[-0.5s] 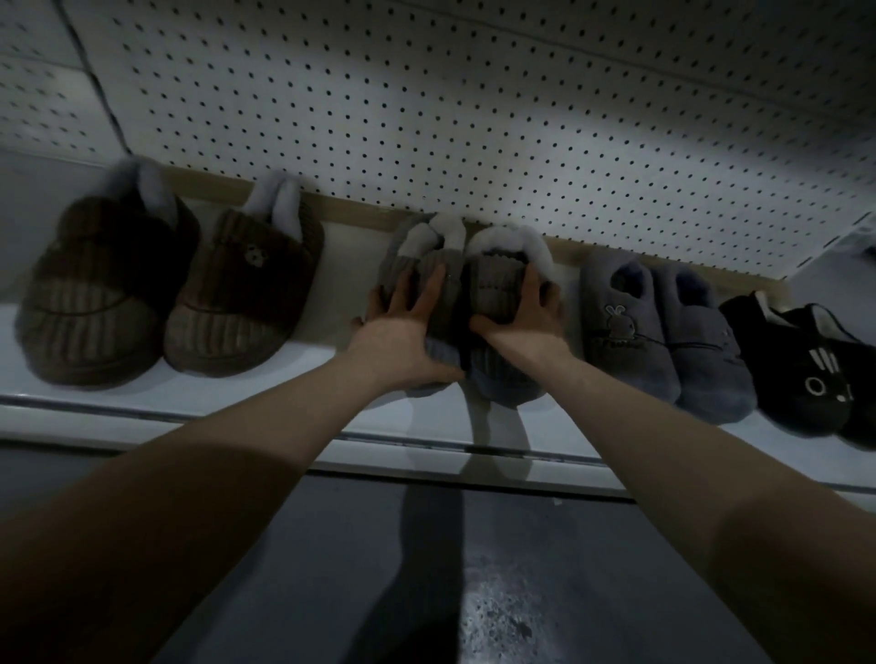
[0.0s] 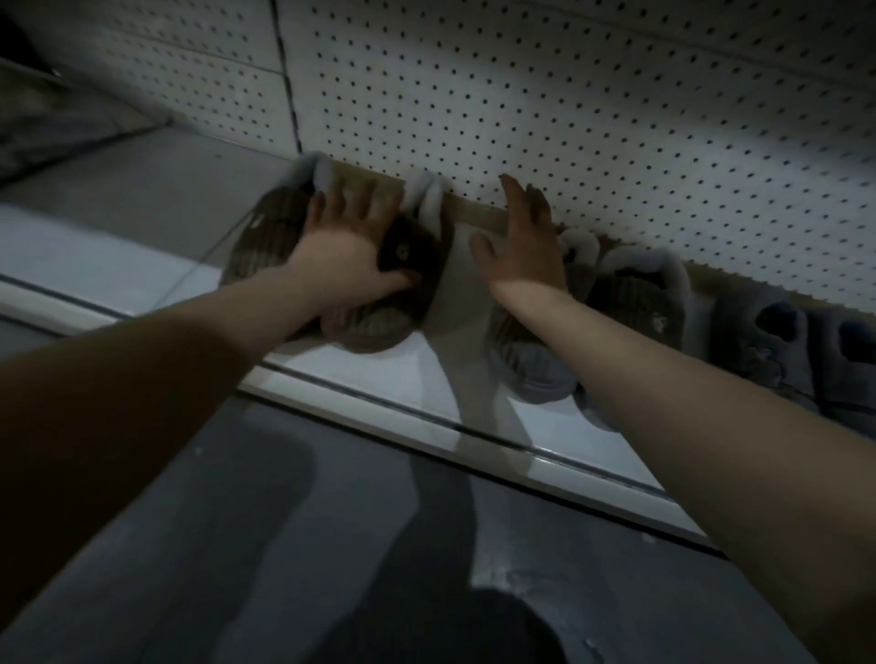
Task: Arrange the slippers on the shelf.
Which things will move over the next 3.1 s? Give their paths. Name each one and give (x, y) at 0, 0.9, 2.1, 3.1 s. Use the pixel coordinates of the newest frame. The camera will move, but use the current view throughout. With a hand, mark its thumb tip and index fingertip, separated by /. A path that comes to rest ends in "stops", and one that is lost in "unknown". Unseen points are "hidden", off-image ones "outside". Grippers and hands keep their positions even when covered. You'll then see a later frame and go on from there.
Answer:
brown ribbed slipper with fleece lining: (271, 235) (271, 247) (293, 245) (309, 247)
brown ribbed slipper with fleece lining: (394, 271) (378, 264) (369, 267) (391, 269)
left hand: (421, 275)/(398, 182) (293, 318)/(257, 208) (300, 318)/(281, 198) (320, 322)/(298, 208)
right hand: (476, 231)/(508, 175) (332, 287)/(423, 244) (326, 292)/(406, 277) (348, 300)/(430, 282)

